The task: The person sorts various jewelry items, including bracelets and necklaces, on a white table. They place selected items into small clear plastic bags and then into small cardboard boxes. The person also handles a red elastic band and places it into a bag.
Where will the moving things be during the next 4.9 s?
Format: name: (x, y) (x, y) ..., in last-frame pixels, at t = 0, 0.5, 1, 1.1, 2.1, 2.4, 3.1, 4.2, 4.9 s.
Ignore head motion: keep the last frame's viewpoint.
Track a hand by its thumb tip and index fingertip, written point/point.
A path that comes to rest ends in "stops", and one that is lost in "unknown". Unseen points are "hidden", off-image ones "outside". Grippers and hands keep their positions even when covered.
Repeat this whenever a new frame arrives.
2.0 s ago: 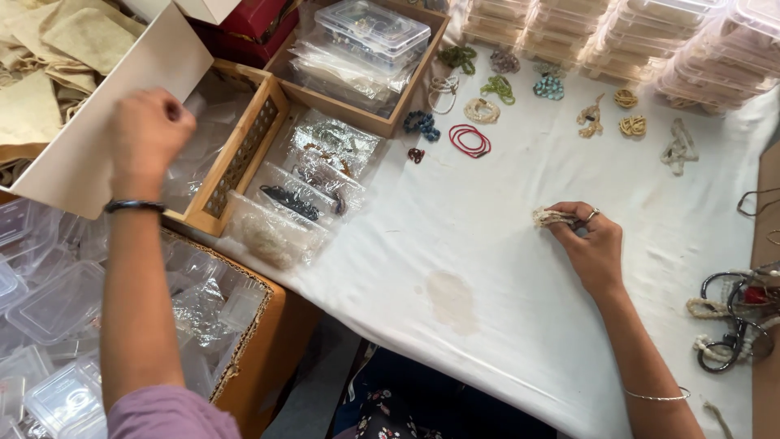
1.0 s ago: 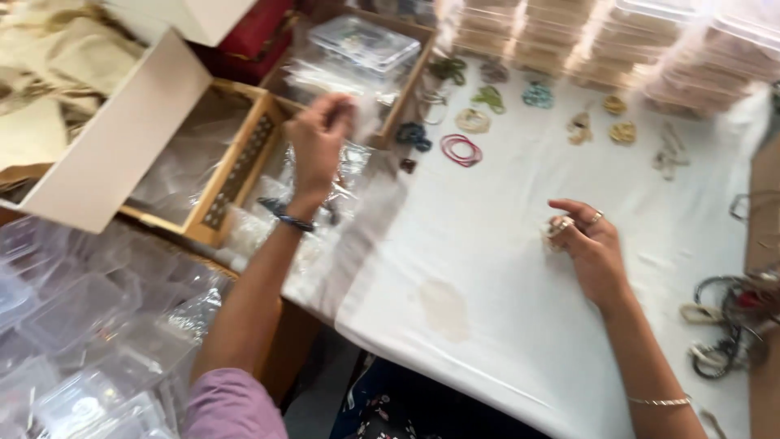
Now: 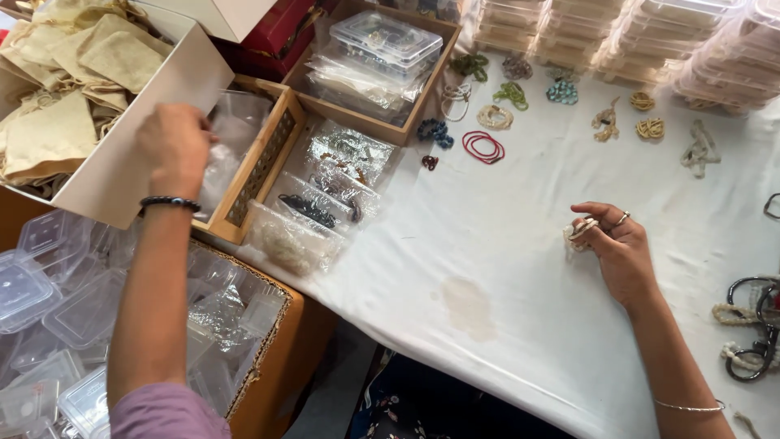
cream bead strand: (579, 230) (579, 233) (577, 232) (577, 232) (421, 82) hidden hidden hidden (424, 80)
clear plastic lidded case: (385, 38) (385, 38) (385, 38) (385, 38) (400, 47) (389, 31) (354, 47) (376, 29) (382, 44)
large clear plastic bag: (225, 137) (203, 92) (200, 115) (206, 117) (357, 12) (339, 57) hidden hidden hidden
left hand: (205, 126)/(206, 134) (169, 97)/(166, 83) (164, 96)/(159, 82) (173, 99)/(162, 82) (370, 29)/(351, 8) (339, 41)/(354, 39) (398, 77)/(383, 56) (411, 86)/(399, 54) (355, 51)/(346, 45)
right hand: (586, 224)/(578, 210) (583, 226)/(575, 211) (580, 225)/(575, 211) (581, 224)/(575, 210) (401, 88)/(425, 46) (412, 44)/(445, 57) (389, 43)/(396, 47) (421, 32)/(442, 18) (403, 83)/(419, 63)

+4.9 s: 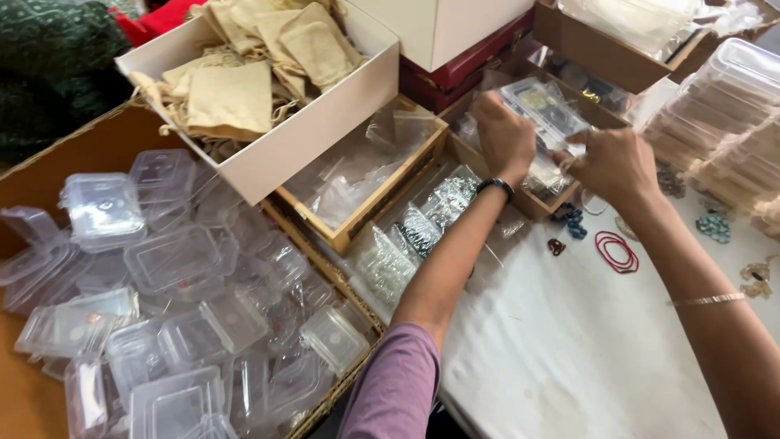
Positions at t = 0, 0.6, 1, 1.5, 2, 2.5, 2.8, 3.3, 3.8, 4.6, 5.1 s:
cream bead strand: (569, 163) (700, 386) (668, 391) (658, 389) (665, 382) (696, 366) (707, 365) (705, 364) (730, 371) (696, 360) (673, 368)
small clear zip bag: hidden hidden hidden (342, 89) (450, 174) (678, 319) (681, 317) (687, 320) (696, 315) (698, 326) (670, 349)
left hand: (511, 111)/(503, 101) (346, 171)/(346, 168) (364, 136)/(369, 116) (369, 89)/(372, 69) (452, 96)/(498, 151) (678, 324)/(688, 288) (655, 313)/(660, 298) (654, 311)/(657, 312) (672, 319)/(664, 316) (681, 364)/(695, 344) (657, 376)/(706, 332)
right hand: (548, 158)/(568, 145) (681, 357)/(677, 355) (651, 364)/(659, 360) (645, 360)/(650, 356) (645, 355)/(646, 347) (684, 331)/(690, 319) (697, 333)/(698, 336) (698, 332)/(696, 338) (718, 337)/(731, 343) (693, 339)/(691, 332) (669, 358)/(679, 359)

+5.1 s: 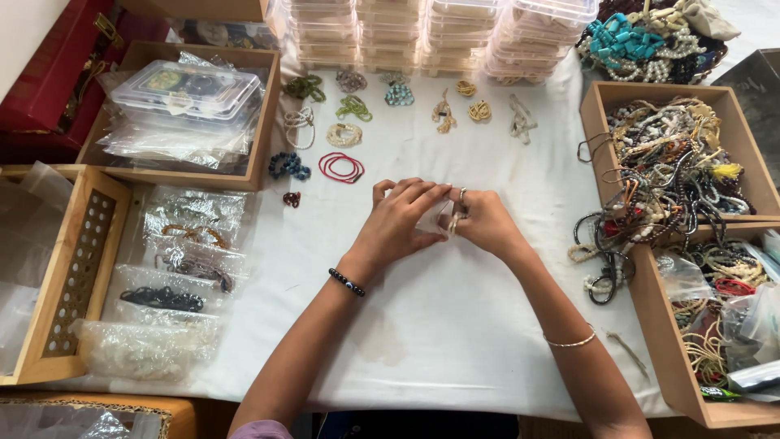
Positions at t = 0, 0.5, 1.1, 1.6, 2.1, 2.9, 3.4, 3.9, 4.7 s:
cream bead strand: (452, 224) (500, 190) (435, 190) (432, 202) (429, 212) (468, 201) (548, 205) (445, 220) (450, 213)
small clear zip bag: (439, 213) (432, 204) (433, 195) (418, 195) (431, 205) (473, 201) (541, 205) (445, 215) (450, 207)
left hand: (442, 242)/(444, 187) (451, 226)/(437, 182) (455, 214)/(426, 172) (450, 208)/(426, 172) (428, 185)/(428, 166) (387, 164)/(447, 179) (396, 165)/(455, 189) (443, 200)/(453, 200) (441, 198)/(448, 197)
right hand: (445, 220)/(452, 214) (504, 190)/(485, 171) (444, 179)/(431, 165) (462, 195)/(426, 195) (436, 221)/(445, 192) (486, 200)/(483, 200) (501, 200)/(490, 205) (460, 202)/(463, 201) (467, 198)/(462, 194)

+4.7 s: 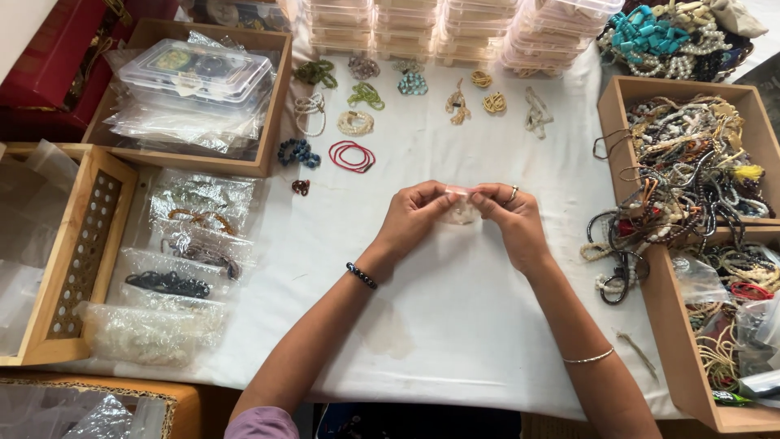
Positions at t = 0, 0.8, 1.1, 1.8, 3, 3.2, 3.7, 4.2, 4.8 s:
cream bead strand: (459, 213) (492, 196) (546, 176) stops
small clear zip bag: (459, 207) (494, 188) (553, 172) (557, 178) stops
red elastic band: (351, 156) (351, 156) (351, 156) (349, 159) (430, 207) (450, 241) (453, 188) (487, 227) (465, 197)
left hand: (451, 197)/(458, 197) (436, 184)/(445, 174) (390, 173)/(391, 166) (363, 176)/(359, 178) (420, 186)/(443, 181) (432, 195)/(456, 191) (410, 192)/(420, 173) (458, 212)/(463, 217) (373, 151)/(418, 133)
right hand: (477, 198)/(473, 194) (517, 177)/(510, 179) (571, 164)/(572, 164) (493, 193)/(495, 191) (463, 213)/(461, 188) (447, 238)/(441, 227) (503, 189)/(497, 189) (495, 201)/(491, 203) (503, 200)/(499, 198)

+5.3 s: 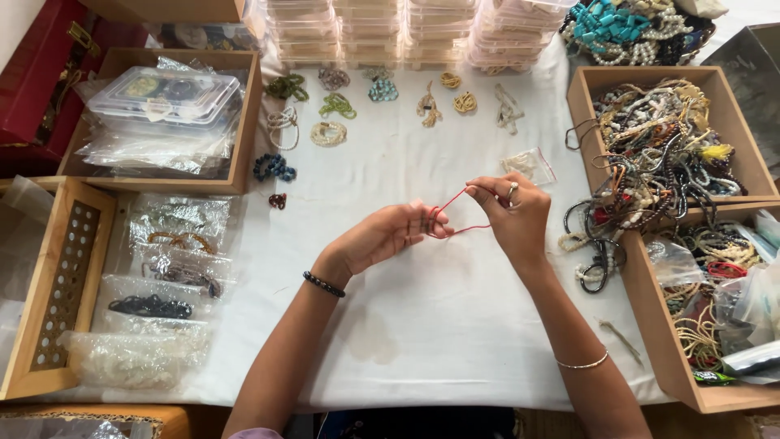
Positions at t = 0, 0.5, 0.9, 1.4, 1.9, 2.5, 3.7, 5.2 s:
red elastic band: (453, 217) (444, 207) (438, 226) (426, 199) (423, 189) (421, 200) (421, 198) (439, 212)
left hand: (418, 202)/(445, 221) (403, 191)/(415, 184) (412, 188)/(445, 217) (402, 183)/(439, 196) (404, 182)/(443, 187) (401, 181)/(440, 202) (396, 177)/(437, 200) (425, 210)/(430, 224)
right hand: (468, 188)/(473, 179) (472, 185)/(477, 178) (448, 204)/(451, 192) (455, 205)/(456, 196) (440, 214)/(433, 204) (440, 213)/(438, 205) (442, 209)/(441, 201) (431, 221)/(427, 205)

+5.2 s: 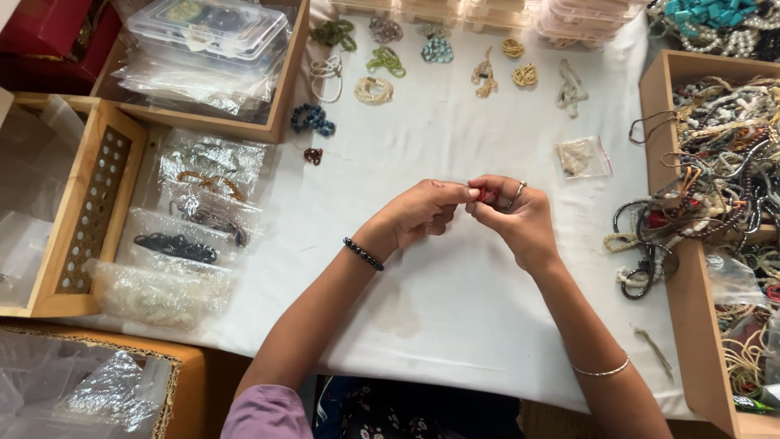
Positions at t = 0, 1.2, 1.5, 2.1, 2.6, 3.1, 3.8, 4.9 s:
small clear zip bag: hidden hidden (69, 105) (403, 178) (462, 209) (476, 181) (478, 203) (472, 205)
left hand: (472, 191)/(474, 206) (302, 96)/(307, 76) (77, 95)/(57, 129) (383, 157)/(411, 149) (468, 202)/(465, 163) (491, 212)/(483, 202) (480, 218)/(483, 190) (495, 230)/(478, 182)
right hand: (475, 204)/(473, 186) (472, 205)/(474, 189) (474, 205)/(477, 190) (477, 205)/(470, 190) (477, 205)/(470, 204) (488, 196)/(480, 195) (486, 202)/(484, 199) (496, 188)/(492, 176)

